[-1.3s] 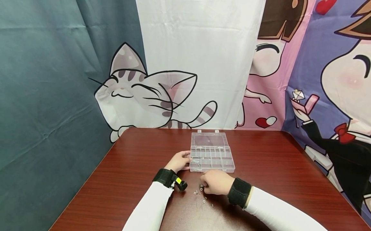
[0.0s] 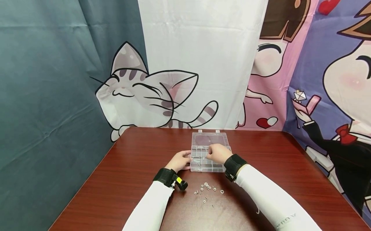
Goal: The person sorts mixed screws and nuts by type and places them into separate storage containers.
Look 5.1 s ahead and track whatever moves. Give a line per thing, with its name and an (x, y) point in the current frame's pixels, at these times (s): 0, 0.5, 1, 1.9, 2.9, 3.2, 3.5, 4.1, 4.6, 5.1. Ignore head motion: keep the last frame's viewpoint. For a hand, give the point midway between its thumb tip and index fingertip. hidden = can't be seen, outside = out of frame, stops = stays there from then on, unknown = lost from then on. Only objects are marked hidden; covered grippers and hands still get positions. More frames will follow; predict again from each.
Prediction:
small silver screw: (198, 191) (198, 191) (198, 191) (198, 191) (198, 191) (197, 191) (197, 190) (199, 173) (207, 156) (209, 157)
right hand: (206, 156) (205, 157) (204, 156) (197, 163) (194, 192) (193, 192) (194, 191) (196, 174) (205, 156) (206, 156)

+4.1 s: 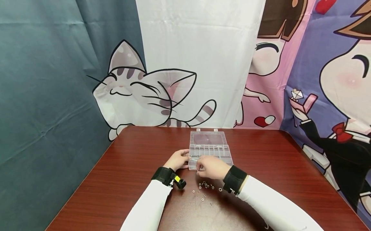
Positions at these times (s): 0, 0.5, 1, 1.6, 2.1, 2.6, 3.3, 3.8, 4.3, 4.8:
small silver screw: (198, 171) (205, 155) (207, 156) hidden hidden hidden hidden hidden hidden hidden
silver hex nut: (220, 189) (220, 189) (220, 189) (220, 189) (220, 189) (220, 189) (220, 189) (220, 189) (210, 166) (203, 162)
right hand: (194, 172) (203, 154) (204, 155) (204, 154) (209, 165) (217, 190) (218, 191) (217, 190) (206, 167) (199, 162)

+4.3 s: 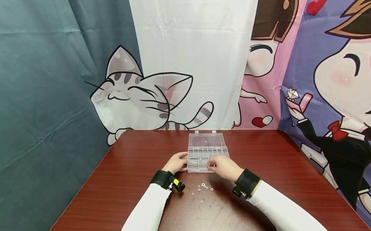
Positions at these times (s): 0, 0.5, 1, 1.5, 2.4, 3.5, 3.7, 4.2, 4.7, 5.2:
silver hex nut: (208, 167) (202, 163) hidden hidden hidden hidden hidden hidden hidden hidden
silver hex nut: (203, 185) (203, 185) (203, 185) (203, 185) hidden (203, 184) (202, 184) (203, 177) (203, 162) (203, 164)
right hand: (204, 169) (197, 163) (199, 166) (197, 164) (198, 185) (201, 185) (202, 186) (200, 179) (199, 164) (199, 165)

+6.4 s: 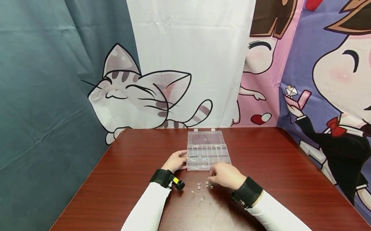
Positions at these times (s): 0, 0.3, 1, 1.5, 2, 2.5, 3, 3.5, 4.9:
silver hex nut: (212, 187) (212, 187) (210, 187) (210, 175) (214, 152) (212, 152) (211, 152) hidden hidden
right hand: (206, 179) (207, 187) (208, 188) (207, 175) (209, 154) (208, 153) (208, 155) (208, 154) (196, 188)

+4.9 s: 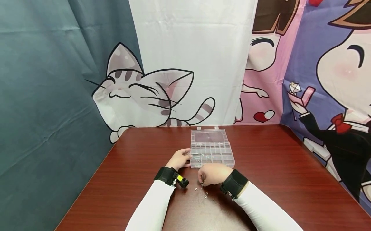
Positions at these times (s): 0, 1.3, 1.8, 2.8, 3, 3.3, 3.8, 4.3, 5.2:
silver hex nut: (202, 185) (205, 167) (207, 170) (207, 170) (206, 172) (206, 172) (206, 172) (208, 164) (218, 153)
right hand: (199, 185) (202, 168) (210, 159) (203, 172) (203, 174) (203, 174) (205, 174) (204, 164) (215, 153)

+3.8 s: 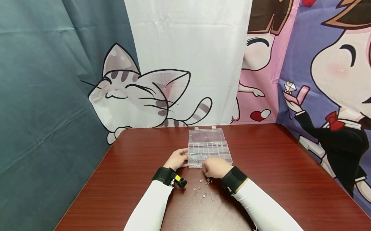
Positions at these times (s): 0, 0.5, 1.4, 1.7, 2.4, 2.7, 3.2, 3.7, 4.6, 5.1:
silver hex nut: (204, 171) (205, 164) (215, 152) (215, 152) (215, 152) hidden hidden hidden hidden hidden
right hand: (202, 174) (202, 164) (212, 152) (212, 152) (212, 152) (207, 154) (203, 176) stops

